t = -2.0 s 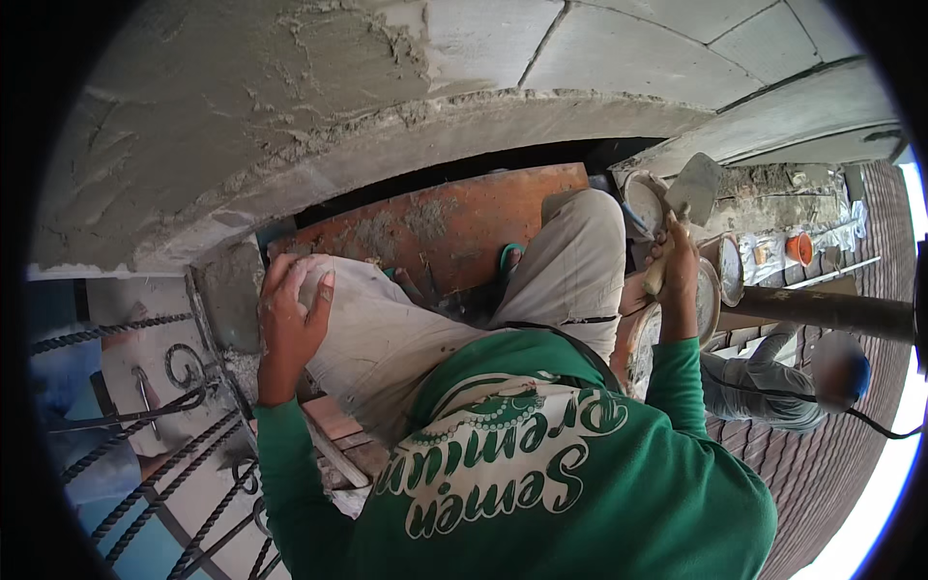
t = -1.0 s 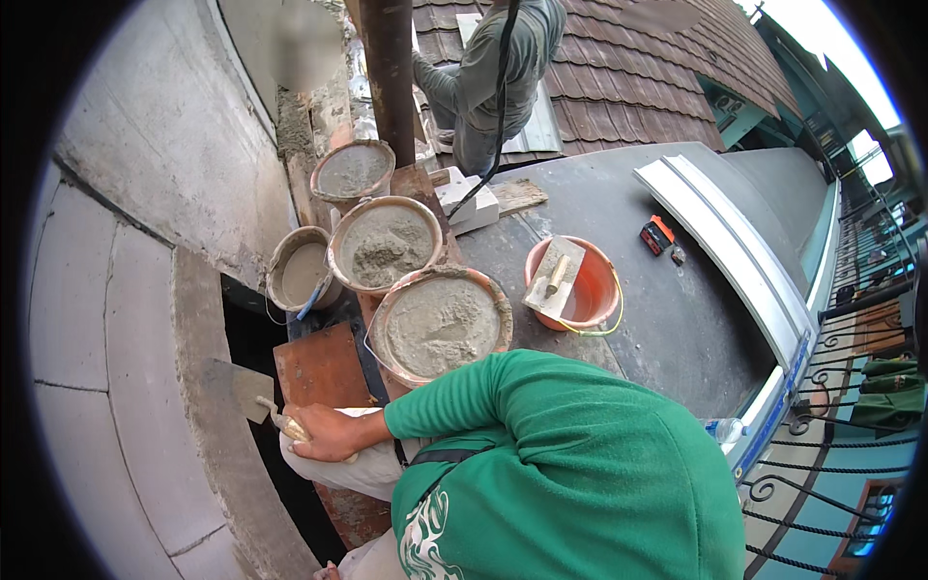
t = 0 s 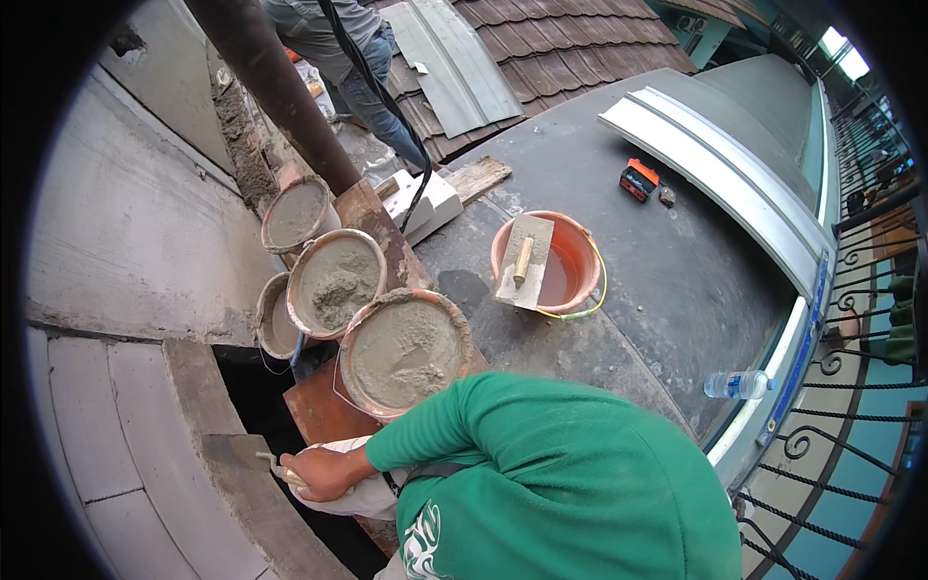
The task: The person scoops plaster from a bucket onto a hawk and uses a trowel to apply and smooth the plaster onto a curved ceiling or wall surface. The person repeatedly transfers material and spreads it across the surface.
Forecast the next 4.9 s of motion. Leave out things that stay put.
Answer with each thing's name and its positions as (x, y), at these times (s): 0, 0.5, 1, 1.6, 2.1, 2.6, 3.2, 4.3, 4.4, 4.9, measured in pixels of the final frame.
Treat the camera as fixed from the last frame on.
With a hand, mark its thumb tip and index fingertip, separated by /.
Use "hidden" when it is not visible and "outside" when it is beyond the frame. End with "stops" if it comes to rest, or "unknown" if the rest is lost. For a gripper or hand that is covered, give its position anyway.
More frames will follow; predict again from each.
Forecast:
steel trowel with wooden handle: (255, 455) (273, 452) (245, 344) (270, 344) (248, 310) (229, 315) (242, 423) (295, 347) (292, 349) (217, 411)
small cement-stained bucket with a blue brush: (280, 315) (280, 315) (280, 315) (280, 315) (279, 342) (276, 388) (287, 501) (376, 577) stops
left hand: (363, 543)/(363, 553) outside outside outside outside outside outside outside outside (600, 548)/(601, 541)
right hand: (304, 491)/(295, 468) (304, 490)/(299, 464) (244, 380)/(253, 376) (272, 368)/(282, 357) (257, 335)/(262, 320) (236, 342)/(248, 325) (259, 440)/(267, 438) (318, 369)/(326, 346) (312, 371)/(318, 343) (243, 437)/(240, 406)

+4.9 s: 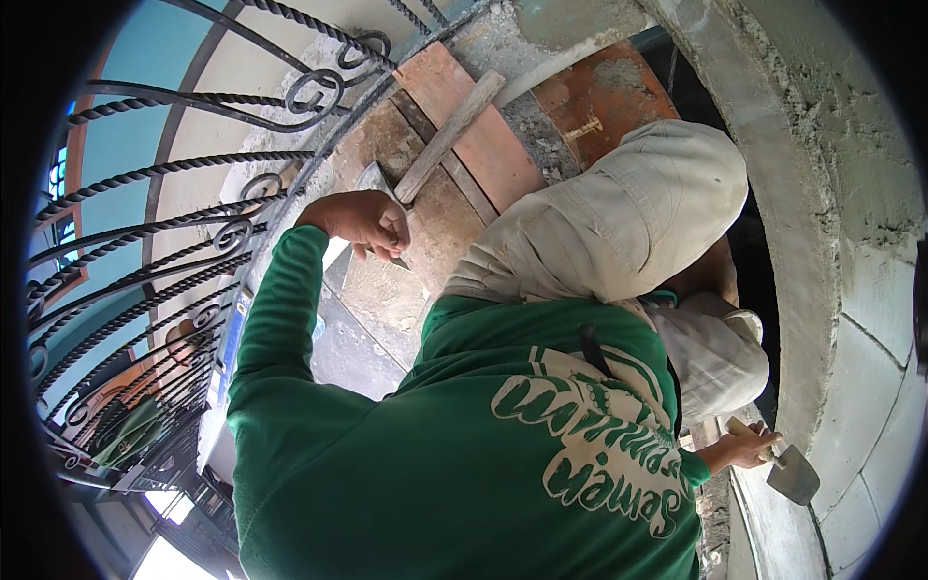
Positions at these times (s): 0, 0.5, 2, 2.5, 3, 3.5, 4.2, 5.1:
steel trowel with wooden handle: (780, 463) (845, 441) (847, 346) (848, 350) (827, 325) (808, 261) (800, 148) (757, 115)
square plastering hawk: (386, 294) (394, 289) (307, 299) (349, 48) (727, 70) (701, 125) (679, 118) (703, 115)
left hand: (398, 248)/(398, 247) (400, 258)/(408, 241) (232, 346)/(230, 315) (240, 214)/(249, 146) (614, 192)/(621, 147) (617, 241)/(628, 208) (612, 232)/(632, 195) (609, 195)/(636, 151)
right hand: (779, 429)/(767, 440) (834, 401)/(819, 406) (807, 325)/(801, 330) (804, 336)/(799, 336) (779, 379)/(781, 367) (775, 293)/(766, 291) (762, 196)/(765, 213) (767, 221)/(795, 198)

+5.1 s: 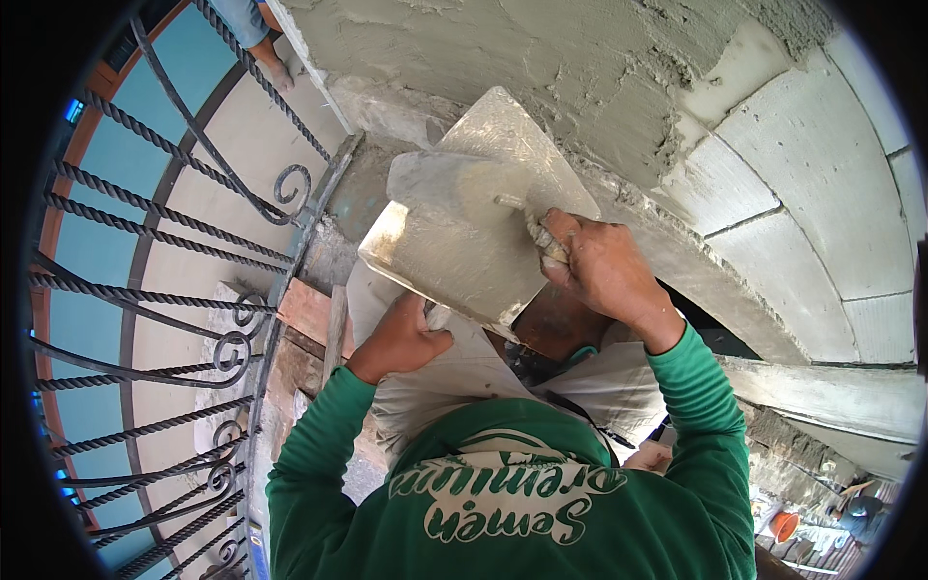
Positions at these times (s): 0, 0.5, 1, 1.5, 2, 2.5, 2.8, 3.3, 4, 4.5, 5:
steel trowel with wooden handle: (490, 197) (519, 150) (510, 202) (564, 203) (543, 280) (550, 303) (596, 239) (553, 223) (601, 162) (566, 165) (532, 242)
square plastering hawk: (471, 225) (480, 209) (491, 189) (496, 197) (512, 208) (485, 207) (486, 207) (486, 207) (489, 204) (491, 206) (491, 198)
left hand: (445, 332)/(448, 286) (437, 314)/(446, 263) (434, 293)/(446, 244) (450, 301)/(454, 261) (476, 312)/(475, 282) (456, 311)/(452, 270) (457, 313)/(454, 270) (450, 316)/(452, 272) (451, 314)/(457, 273) (454, 316)/(461, 272) (442, 305)/(453, 255)
right hand: (553, 259)/(559, 223) (568, 244)/(573, 209) (594, 226)/(585, 205) (604, 285)/(616, 255) (581, 327)/(572, 307) (578, 339)/(581, 332) (609, 296)/(612, 293) (577, 270)/(592, 264) (600, 222)/(611, 227) (580, 223)/(600, 227) (585, 256)/(589, 223)

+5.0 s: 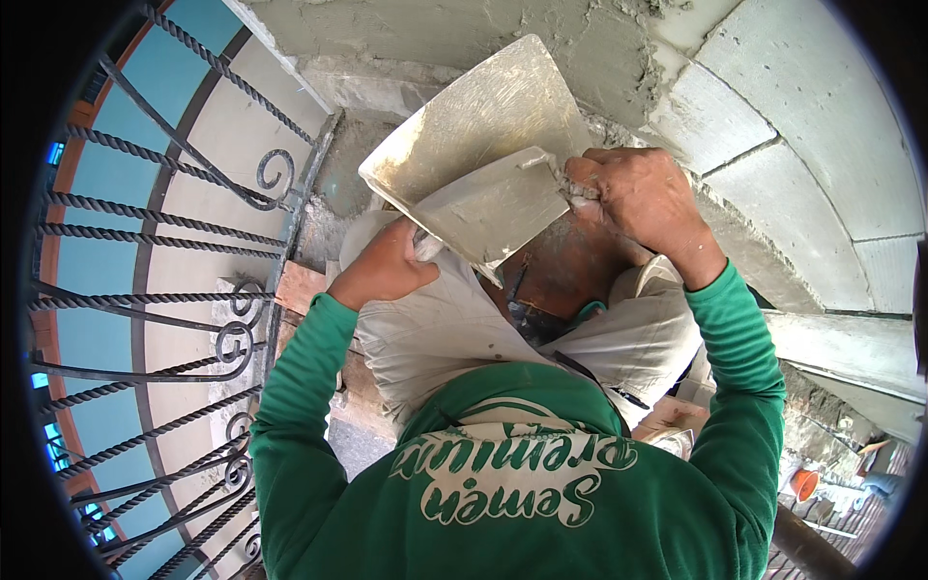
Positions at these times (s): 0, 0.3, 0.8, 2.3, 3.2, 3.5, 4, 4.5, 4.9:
steel trowel with wooden handle: (515, 188) (516, 170) (567, 183) (536, 291) (515, 285) (565, 258) (516, 308) (564, 277) (533, 285)
square plastering hawk: (471, 152) (484, 140) (504, 131) (451, 168) (468, 204) (452, 211) (458, 187) (445, 178) (442, 172)
left hand: (432, 266)/(440, 215) (435, 250)/(444, 196) (450, 234)/(456, 184) (425, 287)/(426, 257) (425, 299)/(429, 279) (411, 303)/(414, 283) (408, 290)/(414, 265) (409, 288)/(414, 258) (411, 288)/(413, 249)
right hand: (572, 198)/(572, 163) (582, 180)/(578, 144) (622, 198)/(622, 171) (571, 291)/(576, 299) (549, 295)/(547, 300) (581, 267)/(573, 289) (546, 310)/(547, 317) (589, 318)/(598, 307) (563, 321)/(572, 314)

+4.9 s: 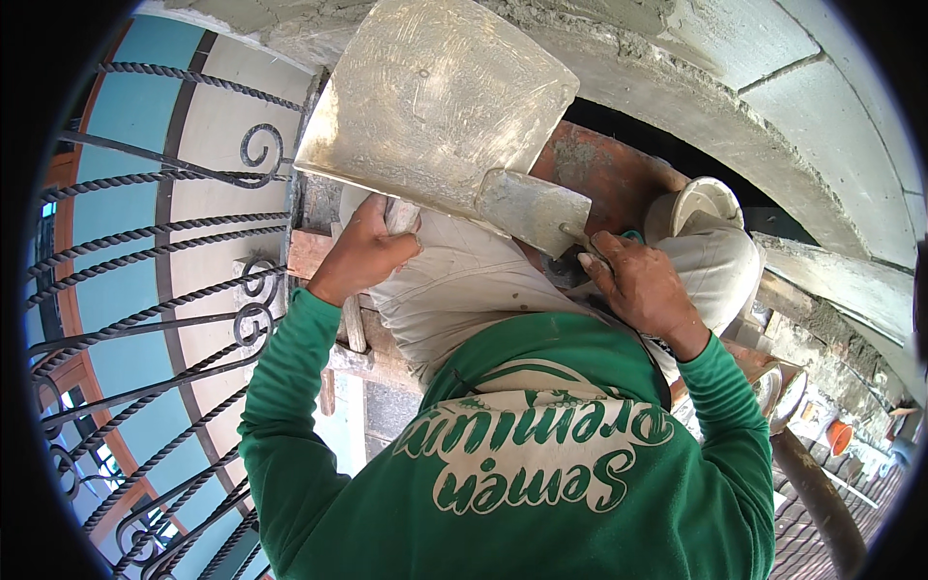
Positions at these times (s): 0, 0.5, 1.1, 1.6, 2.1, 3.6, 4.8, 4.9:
steel trowel with wooden handle: (554, 222) (499, 201) (520, 201) (484, 195) (558, 197) (500, 183) (462, 163) (479, 153)
square plastering hawk: (432, 109) (465, 124) (450, 122) (475, 132) (463, 144) (452, 149) (462, 168) (458, 171)
left hand: (416, 240)/(415, 196) (439, 250)/(443, 200) (430, 248)/(431, 205) (437, 254)/(441, 207) (435, 262)/(440, 219) (412, 275)/(419, 232) (418, 282)/(428, 224) (417, 286)/(427, 227)
right hand: (591, 261)/(602, 251) (543, 243)/(558, 233) (558, 242)/(574, 236) (526, 232)/(540, 224) (590, 213)/(576, 234) (538, 207)/(546, 214) (508, 190)/(522, 192) (517, 179)/(529, 183)

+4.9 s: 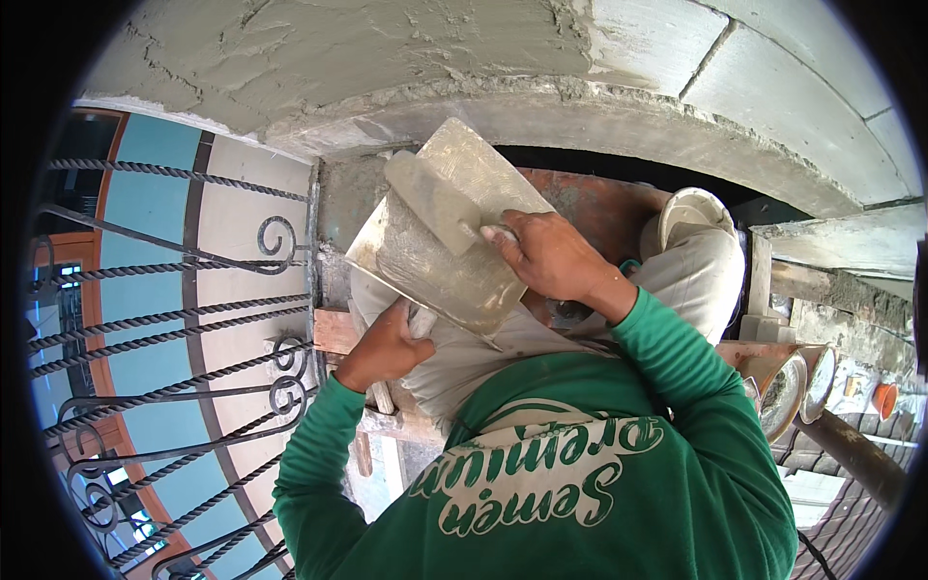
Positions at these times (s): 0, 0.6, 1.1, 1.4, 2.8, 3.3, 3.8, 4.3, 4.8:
steel trowel with wooden handle: (455, 217) (487, 175) (561, 191) (536, 221) (508, 212) (576, 188) (563, 207) (564, 175) (551, 195)
square plastering hawk: (447, 235) (451, 234) (419, 218) (423, 230) (426, 246) (403, 227) (429, 244) (394, 263) (366, 247)
left hand: (427, 341)/(429, 289) (432, 340)/(433, 292) (423, 329)/(418, 307) (426, 340)/(431, 310) (432, 362)/(437, 331) (420, 333)/(423, 308) (435, 354)/(438, 327) (402, 379)/(395, 355) (397, 357)/(394, 336)
right hand: (490, 234)/(505, 235) (513, 191)/(526, 195) (587, 225)/(576, 225) (576, 267)/(546, 244) (572, 246)/(576, 216) (605, 267)/(611, 230) (607, 254)/(591, 221) (587, 236)/(595, 207) (573, 256)/(583, 236)

